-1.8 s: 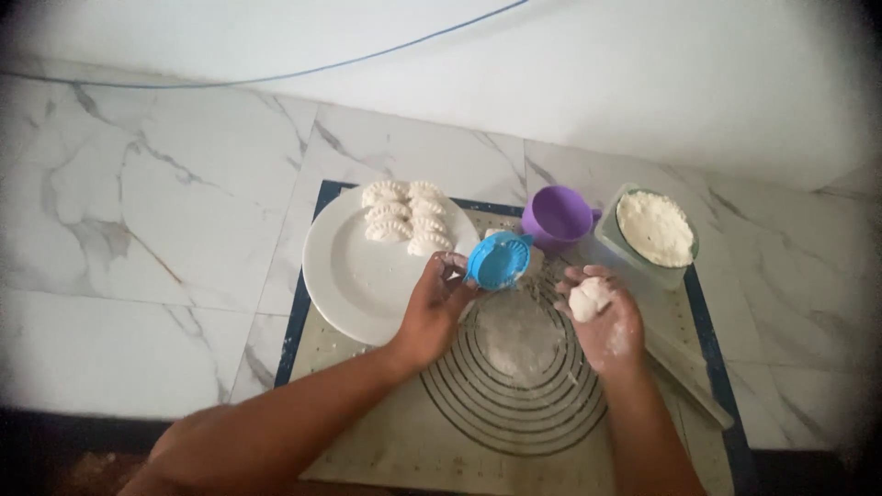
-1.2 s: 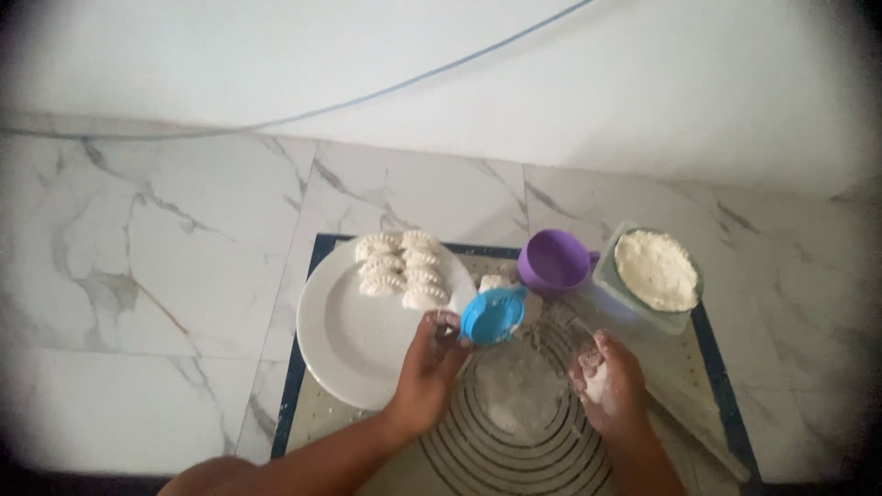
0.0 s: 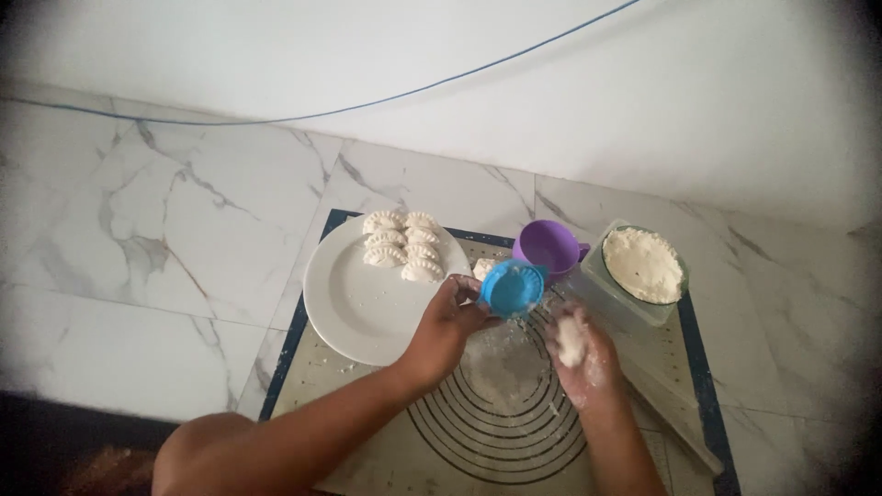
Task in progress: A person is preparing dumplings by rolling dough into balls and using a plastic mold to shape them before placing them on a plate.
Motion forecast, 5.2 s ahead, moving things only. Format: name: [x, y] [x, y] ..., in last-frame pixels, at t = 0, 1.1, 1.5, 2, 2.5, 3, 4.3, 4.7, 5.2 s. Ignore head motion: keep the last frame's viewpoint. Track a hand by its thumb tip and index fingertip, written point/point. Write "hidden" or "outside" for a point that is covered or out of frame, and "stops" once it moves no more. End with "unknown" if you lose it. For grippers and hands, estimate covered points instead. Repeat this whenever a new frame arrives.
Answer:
blue plastic dumpling mold: [513, 288] [485, 271] [479, 265] [482, 270] [485, 283] [470, 286] [469, 293] [472, 287] [474, 287]
small dough ball: [571, 340] [576, 353] [521, 350] stops
translucent plastic knife: hidden hidden [664, 378] [638, 340] [619, 323] [511, 289] stops
left hand: [484, 305]/[486, 292] [458, 284]/[457, 270] [452, 283]/[450, 268] [453, 282]/[452, 269] [450, 278]/[473, 270] [470, 289]/[466, 284] [467, 300]/[465, 284] stops
right hand: [582, 320]/[570, 308] [585, 319]/[576, 325] [541, 340]/[544, 319] [637, 347]/[645, 341] [645, 353]/[638, 332] [521, 303]/[518, 292] [521, 302]/[518, 298] [523, 300]/[512, 285] [520, 301]/[511, 288]

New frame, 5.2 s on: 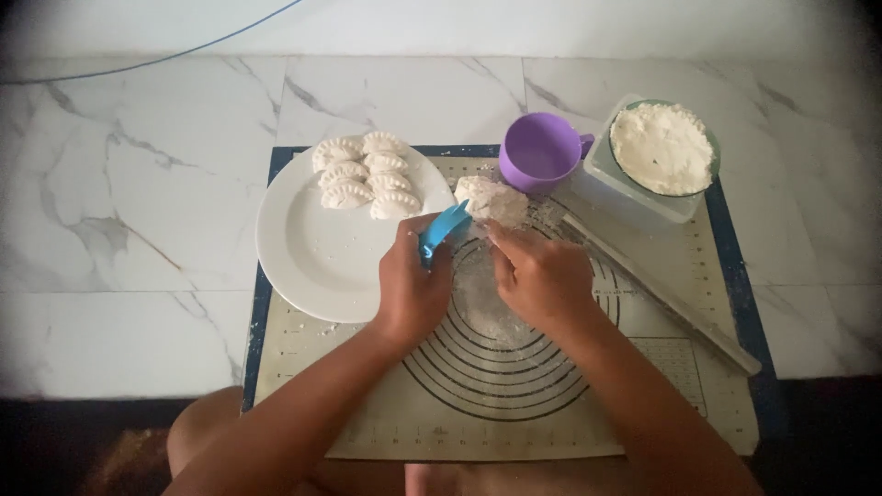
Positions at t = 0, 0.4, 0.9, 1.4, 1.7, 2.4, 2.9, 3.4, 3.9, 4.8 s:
left hand: [442, 246]/[435, 225] [442, 242]/[430, 226] [434, 235]/[421, 231] [443, 237]/[428, 237] [443, 239]/[431, 236] [449, 247]/[438, 237] [448, 246]/[440, 235] [445, 247]/[440, 242] stops

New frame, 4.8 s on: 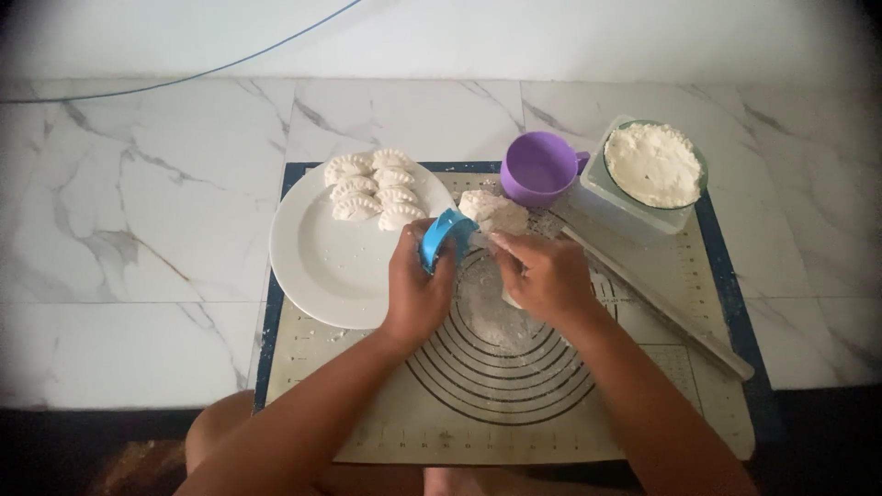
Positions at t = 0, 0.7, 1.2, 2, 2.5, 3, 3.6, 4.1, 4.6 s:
blue plastic dumpling mold: [446, 237] [466, 232] [469, 230] [461, 231] [471, 248] [481, 239] [483, 233] stops
left hand: [446, 247]/[442, 249] [466, 262]/[460, 219] [470, 260]/[454, 216] [458, 245]/[450, 209] [464, 264]/[456, 220] [471, 258]/[457, 220] [480, 257]/[464, 219] [464, 251]/[459, 213] [455, 245]/[457, 215]

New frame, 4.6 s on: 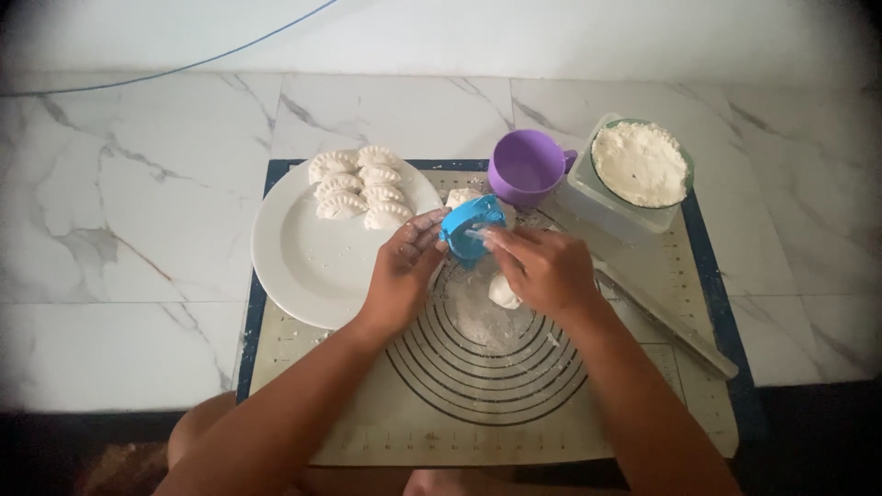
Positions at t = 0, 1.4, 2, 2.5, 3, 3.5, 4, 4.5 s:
blue plastic dumpling mold: [471, 229] [457, 220] [422, 370] [410, 382] stops
small dough ball: [504, 291] [504, 291] [504, 291] [517, 271] [499, 259] [456, 264] [473, 295] [459, 294]
translucent plastic knife: [477, 234] [494, 239] [612, 259] [659, 323] stops
left hand: [445, 243]/[447, 212] [431, 239]/[434, 207] [450, 314]/[474, 318] [447, 277]/[459, 279] [419, 231]/[421, 224] stops
right hand: [496, 241]/[483, 230] [513, 241]/[506, 230] [630, 275]/[633, 263] [514, 279]/[526, 244] [500, 266]/[508, 240] [477, 275]/[474, 251] [486, 301]/[485, 277] [451, 300]/[462, 258]

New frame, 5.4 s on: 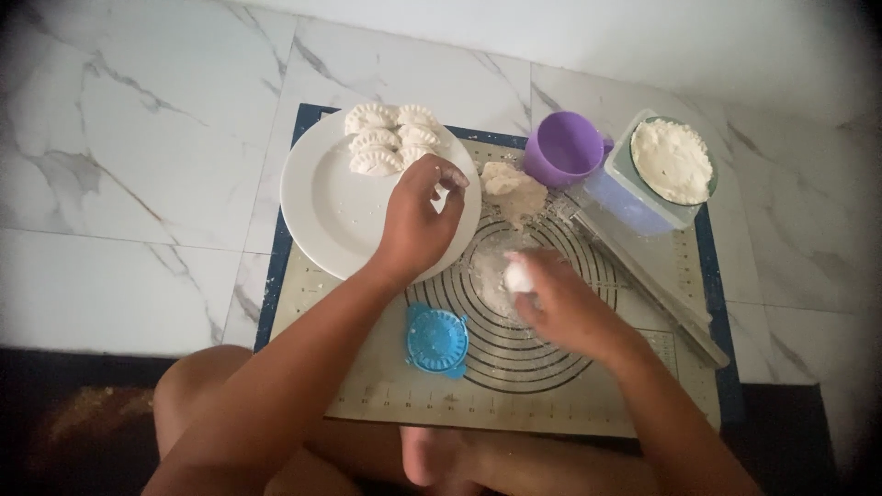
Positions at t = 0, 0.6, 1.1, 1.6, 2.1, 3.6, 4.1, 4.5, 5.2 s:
small dough ball: [518, 277] [489, 267] [573, 271] [577, 310] [598, 338] [538, 248] [493, 280] [561, 233] [538, 244]
left hand: [456, 189]/[461, 185] [456, 189]/[460, 187] [455, 185]/[460, 185] [455, 190]/[462, 191] [455, 192]/[462, 192] [455, 192]/[461, 194] [458, 194]/[466, 197] [477, 200]/[489, 203] [456, 209]/[472, 212]
right hand: [519, 292]/[513, 257] [480, 271]/[483, 255] [564, 273]/[568, 252] [565, 305]/[575, 295] [592, 334]/[606, 322] [534, 246]/[543, 235] [489, 278]/[490, 261] [578, 211]/[561, 215] [543, 212]/[545, 244]

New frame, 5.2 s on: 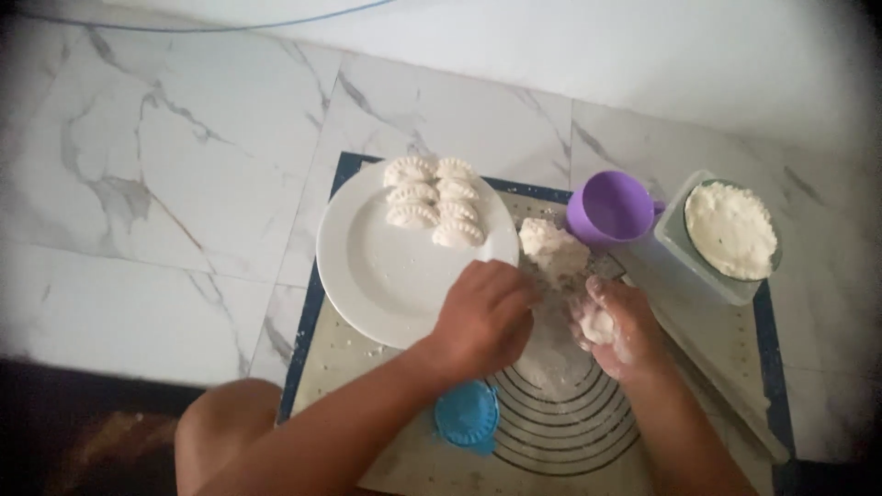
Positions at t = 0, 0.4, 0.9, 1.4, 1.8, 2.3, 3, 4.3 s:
small dough ball: [597, 325] [593, 324] [584, 303] [590, 322] [592, 303] [587, 324] [585, 305] [585, 324]
left hand: [522, 296]/[539, 302] [525, 306]/[542, 308] [550, 269]/[561, 257] [527, 256]/[537, 255] [536, 257]/[539, 256] [530, 254]/[532, 254] [523, 254]/[526, 254] [519, 249]/[523, 251]
right hand: [599, 286]/[600, 319] [596, 287]/[604, 320] [594, 273]/[575, 267] [573, 276]/[587, 306] [601, 281]/[593, 293] [590, 268]/[583, 309] [593, 272]/[573, 267] [581, 271]/[586, 309]

